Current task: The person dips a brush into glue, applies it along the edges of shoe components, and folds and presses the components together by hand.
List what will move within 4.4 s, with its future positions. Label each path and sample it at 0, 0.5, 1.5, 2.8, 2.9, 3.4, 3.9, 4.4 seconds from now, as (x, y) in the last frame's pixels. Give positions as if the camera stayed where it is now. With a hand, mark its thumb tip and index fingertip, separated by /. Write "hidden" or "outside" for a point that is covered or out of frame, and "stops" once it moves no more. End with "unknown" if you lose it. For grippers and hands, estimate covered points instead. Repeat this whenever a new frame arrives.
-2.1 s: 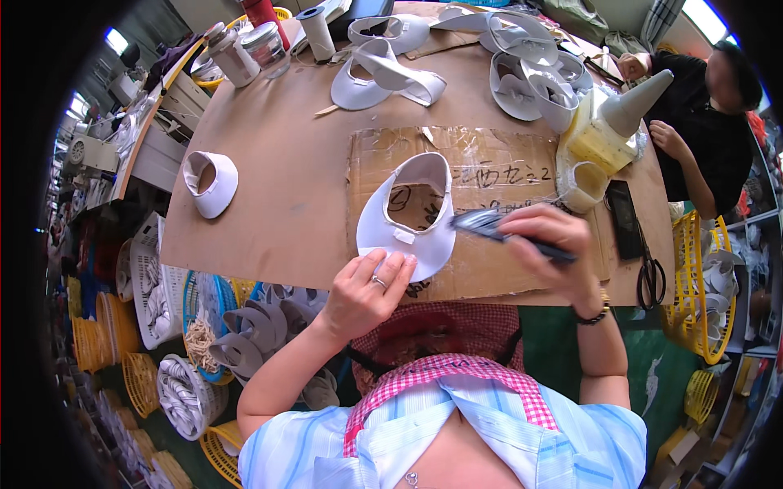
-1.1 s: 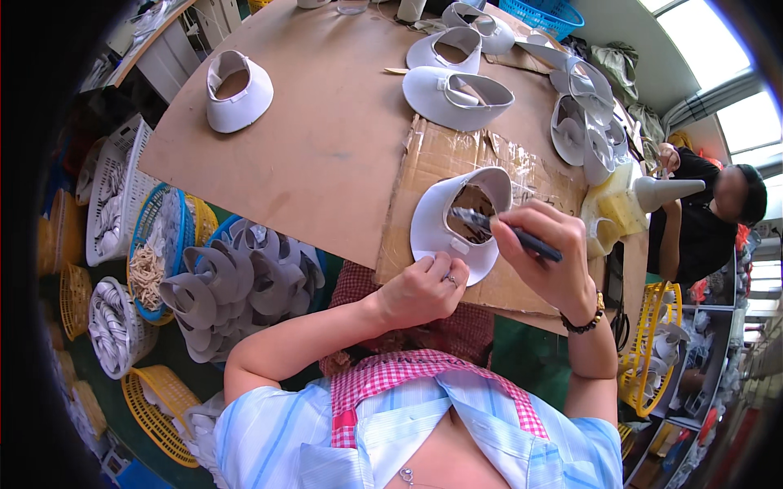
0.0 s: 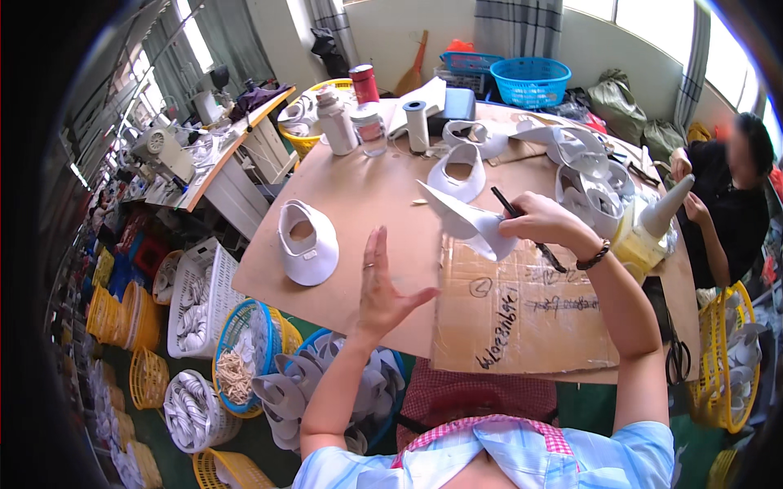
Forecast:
dark-handled glue brush: (529, 229) (577, 285) (578, 279) (561, 282) (543, 294) (558, 284) (547, 306) (636, 282)
white shoe upper: (471, 222) (519, 302) (539, 282) (509, 275) (512, 274) (510, 279) (513, 289) (521, 264)
left hand: (431, 288)/(387, 230) (485, 284)/(484, 264) (523, 274)/(537, 257) (506, 235)/(512, 231) (514, 235)/(521, 233) (507, 233)/(517, 228) (514, 252)/(525, 246) (499, 275)/(522, 259)
right hand: (501, 234)/(517, 235) (551, 287)/(561, 295) (567, 277)/(566, 275) (554, 277)/(554, 273) (536, 299)/(535, 293) (550, 289)/(550, 275) (540, 307)/(538, 301) (635, 273)/(636, 275)

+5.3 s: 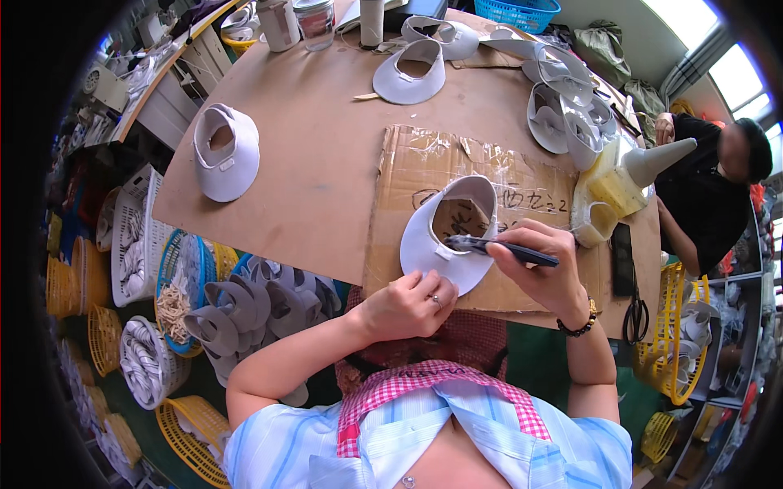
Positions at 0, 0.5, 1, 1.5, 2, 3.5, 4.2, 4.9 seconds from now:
dark-handled glue brush: (502, 249) (558, 173) (540, 196) (542, 203) (573, 247) (575, 243) (467, 218) (591, 233)
white shoe upper: (448, 235) (384, 175) (322, 172) (234, 145) stops
white shoe upper: (410, 72) (410, 72) (410, 72) (410, 72) (405, 75) (450, 211) (443, 213) (530, 188)
left hand: (434, 301)/(447, 287) (339, 232)/(331, 218) (303, 220)/(287, 195) (258, 186)/(251, 173) (386, 86)/(353, 76) (409, 263)/(423, 249) (411, 270)/(420, 254) (491, 216)/(501, 214)
right hand: (491, 250)/(495, 246) (565, 157)/(557, 165) (543, 184)/(532, 193) (547, 195)/(540, 203) (574, 244)/(570, 243) (588, 233)/(578, 242) (461, 231)/(464, 217) (590, 236)/(587, 229)

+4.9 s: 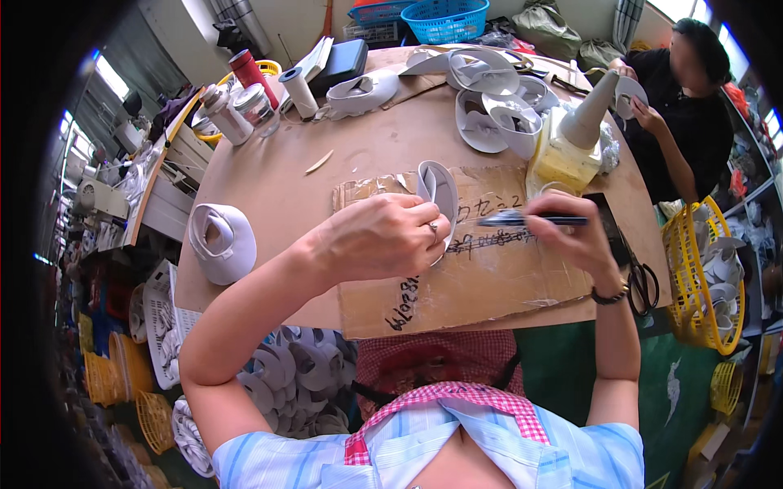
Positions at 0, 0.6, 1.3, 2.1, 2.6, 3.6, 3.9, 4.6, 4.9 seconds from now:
dark-handled glue brush: (532, 220) (451, 274) (483, 223) (562, 198) (542, 213) (525, 209) (447, 187) (579, 217) (435, 195)
white shoe upper: (437, 205) (393, 235) (456, 218) (460, 193) (394, 213) (382, 205) (380, 205) (385, 212) (394, 217)
left hand: (414, 243)/(421, 237) (384, 288)/(392, 281) (459, 195)/(474, 191) (426, 165)/(431, 160) (366, 249)/(364, 247) (343, 240)/(343, 236) (349, 240)/(348, 237) (377, 243)/(371, 238) (387, 250)/(372, 224)
right hand: (530, 223)/(528, 217) (450, 271)/(456, 267) (475, 229)/(481, 223) (552, 200)/(559, 193) (543, 205)/(539, 215) (527, 218)/(524, 209) (441, 196)/(441, 185) (575, 208)/(576, 208) (431, 192)/(430, 196)

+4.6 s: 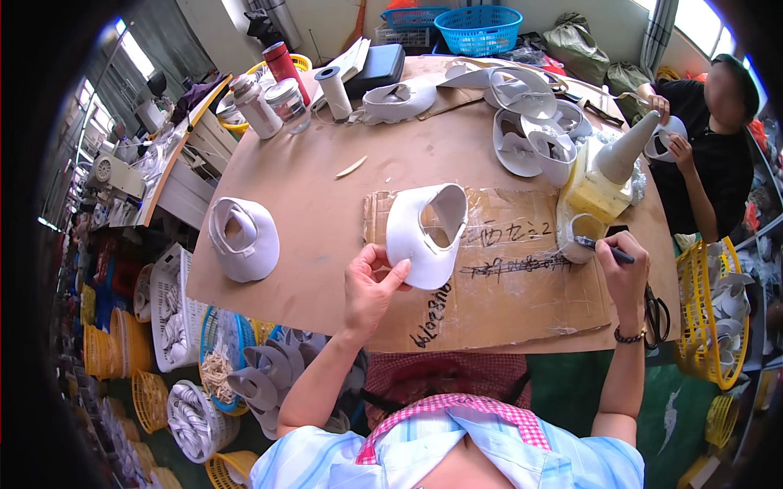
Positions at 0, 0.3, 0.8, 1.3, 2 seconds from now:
dark-handled glue brush: (606, 249) (473, 219) (443, 199) (531, 208) (767, 271)
white shoe upper: (426, 235) (434, 240) (417, 242) (258, 232) (292, 227)
left hand: (408, 260)/(402, 253) (418, 267)/(402, 239) (408, 273)/(397, 244) (272, 268)/(261, 267) (478, 250)/(480, 229)
right hand: (602, 241)/(604, 241) (470, 216)/(467, 219) (437, 189)/(445, 191) (540, 198)/(534, 203) (757, 316)/(758, 268)

